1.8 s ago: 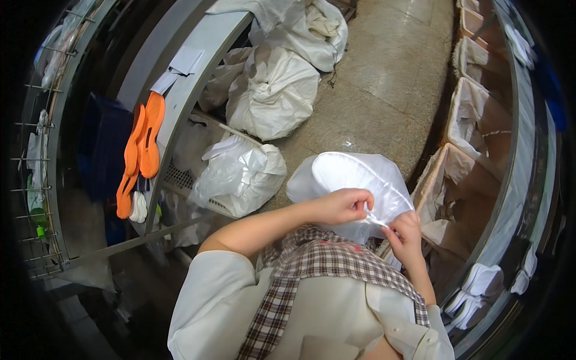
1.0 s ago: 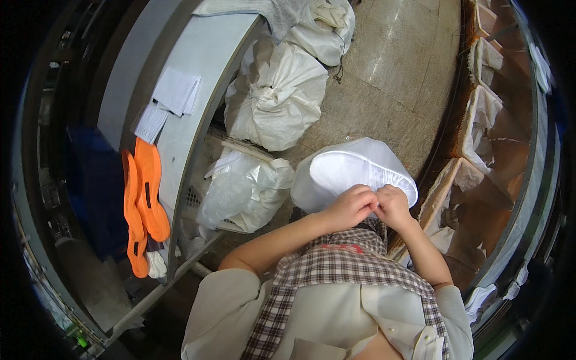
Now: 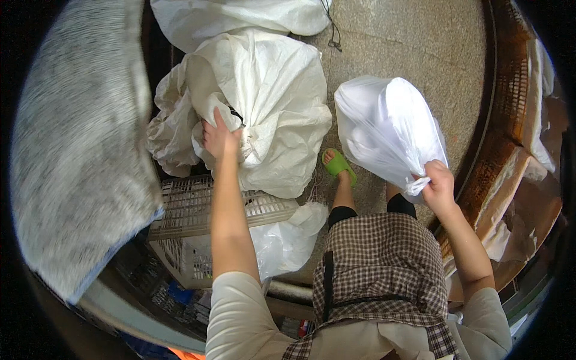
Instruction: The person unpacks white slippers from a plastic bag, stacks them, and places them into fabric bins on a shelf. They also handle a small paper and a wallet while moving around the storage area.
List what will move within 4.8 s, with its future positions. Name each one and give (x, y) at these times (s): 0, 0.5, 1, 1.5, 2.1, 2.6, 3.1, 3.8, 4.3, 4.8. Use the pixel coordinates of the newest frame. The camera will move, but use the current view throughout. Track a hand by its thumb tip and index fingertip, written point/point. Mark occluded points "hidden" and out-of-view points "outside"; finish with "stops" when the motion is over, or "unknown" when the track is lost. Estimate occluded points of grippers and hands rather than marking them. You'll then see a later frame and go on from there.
white plastic bag of soles: (391, 133) (354, 125) (352, 104) (401, 108) (402, 112) (402, 112) (402, 112) (402, 112) (402, 112) (397, 115)
large white woven sack: (261, 110) (248, 102) (249, 113) (259, 116) (263, 116) (269, 119) (265, 126) (282, 121) (276, 144) (274, 146)
left hand: (235, 130)/(215, 113) (217, 155)/(210, 144) (202, 162)/(192, 159) (243, 166)/(244, 154) (259, 189)/(256, 175) (211, 186)/(210, 180) (280, 206)/(273, 199) (301, 260)/(278, 248) (268, 272)/(262, 275) (254, 188)/(219, 186)
right hand: (419, 175)/(425, 175) (394, 177)/(390, 162) (383, 135)/(382, 130) (405, 126)/(411, 126) (284, 192)/(278, 174) (318, 190)/(314, 172) (309, 166)/(280, 158) (324, 152)/(323, 142) (341, 126)/(339, 115) (399, 130)/(412, 128)

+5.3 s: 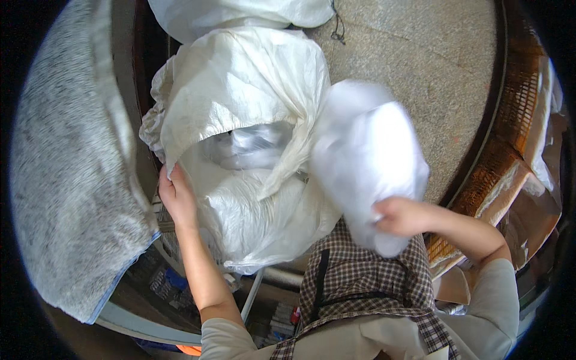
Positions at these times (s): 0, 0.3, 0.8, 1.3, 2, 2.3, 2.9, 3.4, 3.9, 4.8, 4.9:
white plastic bag of soles: (369, 162) (281, 207) (243, 123) (243, 123) (243, 123) (243, 123) (243, 123) (243, 123) (243, 123) hidden hidden
large white woven sack: (248, 144) (252, 125) (260, 171) (272, 153) (270, 154) (273, 139) (268, 132) (267, 139) (259, 141) (275, 114) (268, 111)
left hand: (172, 166)/(176, 158) (173, 186)/(165, 174) (154, 203)/(155, 197) (303, 278)/(296, 265) (277, 245)/(286, 235) (264, 213)/(262, 202) (296, 190)/(254, 171) (277, 202)/(294, 168) (238, 190)/(239, 165) (242, 216)/(231, 224) (248, 216)/(239, 222)
right hand: (378, 227)/(376, 223) (256, 187)/(258, 189) (283, 168)/(266, 136) (299, 149)/(288, 138) (267, 220)/(259, 214) (289, 200)/(281, 192) (247, 161)/(259, 162) (288, 144)/(266, 136) (296, 170)/(293, 160) (373, 69)/(373, 61) (363, 93)/(362, 88)

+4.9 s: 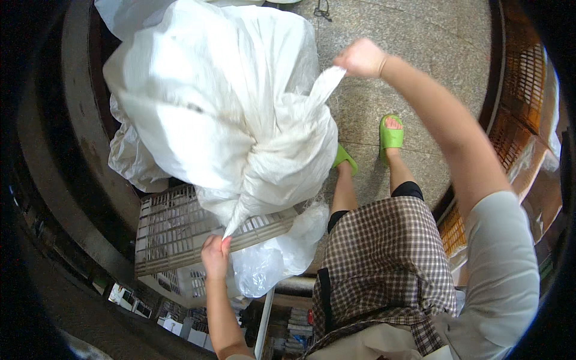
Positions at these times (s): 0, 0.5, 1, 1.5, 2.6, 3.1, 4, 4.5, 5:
large white woven sack: (229, 112) (226, 95) (228, 103) (225, 104) (233, 106) (227, 105) (242, 108) (262, 227) (297, 229)
left hand: (231, 238)/(222, 246) (198, 271)/(187, 251) (207, 239)/(201, 204) (254, 254)/(228, 235) (237, 223)/(250, 195) (214, 183)/(221, 189) (267, 198)/(260, 196) (289, 313)/(279, 307) (329, 262)/(327, 257)
right hand: (346, 72)/(343, 66) (190, 318)/(173, 307) (223, 297)/(206, 287) (245, 201)/(230, 184) (264, 204)/(259, 191) (267, 232)/(270, 227) (246, 155)/(265, 131) (188, 273)/(193, 246) (263, 284)/(256, 259)

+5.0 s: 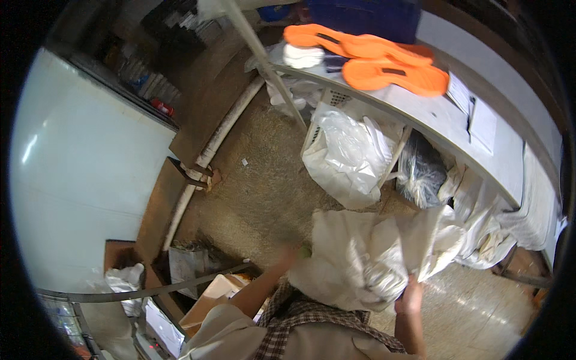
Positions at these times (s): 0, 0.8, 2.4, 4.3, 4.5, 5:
large white woven sack: (373, 256) (241, 159) (174, 48) hidden hidden hidden
left hand: (302, 249)/(295, 241) (235, 221)/(250, 224) (218, 135)/(221, 139) (468, 284)/(464, 276) (481, 279)/(482, 271) unknown
right hand: (408, 274)/(409, 263) (208, 134)/(210, 135) (223, 113)/(230, 113) outside outside outside

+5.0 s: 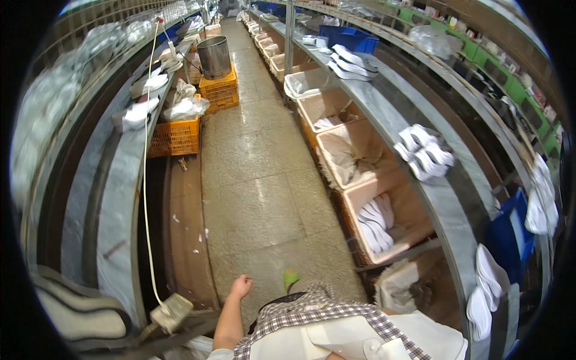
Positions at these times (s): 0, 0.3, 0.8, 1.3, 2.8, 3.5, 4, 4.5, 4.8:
stack of white shoe soles: hidden (328, 24) (328, 24) (328, 24) (331, 32) (278, 21) (274, 23) (259, 16) (253, 14)
left hand: (251, 281)/(249, 279) (217, 259)/(218, 261) (218, 138)/(216, 140) (231, 86)/(231, 89) (248, 57)/(248, 58) (278, 26)/(280, 27) (274, 27)/(276, 28) (258, 22)/(262, 25) (252, 21)/(256, 23)
right hand: (369, 317)/(371, 316) (317, 198)/(320, 200) (302, 154)/(305, 156) (274, 77)/(276, 80) (330, 35)/(334, 38) (274, 34)/(279, 37) (279, 34)/(277, 36) (263, 21)/(269, 25) (256, 20)/(263, 23)

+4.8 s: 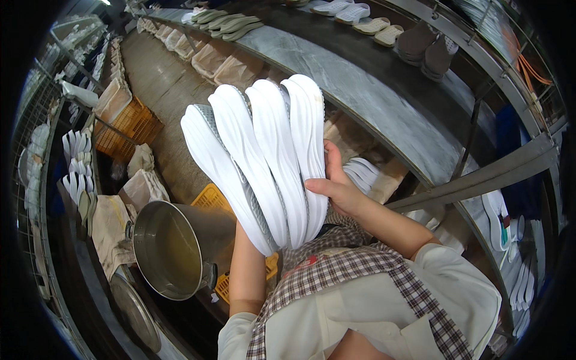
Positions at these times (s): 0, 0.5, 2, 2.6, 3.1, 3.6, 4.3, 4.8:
stack of white shoe soles: (261, 162) (262, 196) (274, 202) (276, 201) (278, 197) (247, 174) (247, 158) (277, 186)
left hand: (253, 162)/(270, 149) (237, 166)/(257, 159) (259, 175)/(281, 174) (256, 172)/(279, 169) (257, 169)/(276, 159) (237, 178)/(252, 168) (248, 176)/(242, 160) (274, 204)/(268, 184)
right hand: (306, 181)/(318, 141) (298, 163)/(285, 181) (306, 172)/(290, 191) (308, 171)/(292, 189) (307, 172)/(294, 188) (292, 176)/(291, 152) (295, 188)/(301, 132) (315, 147)/(298, 124)

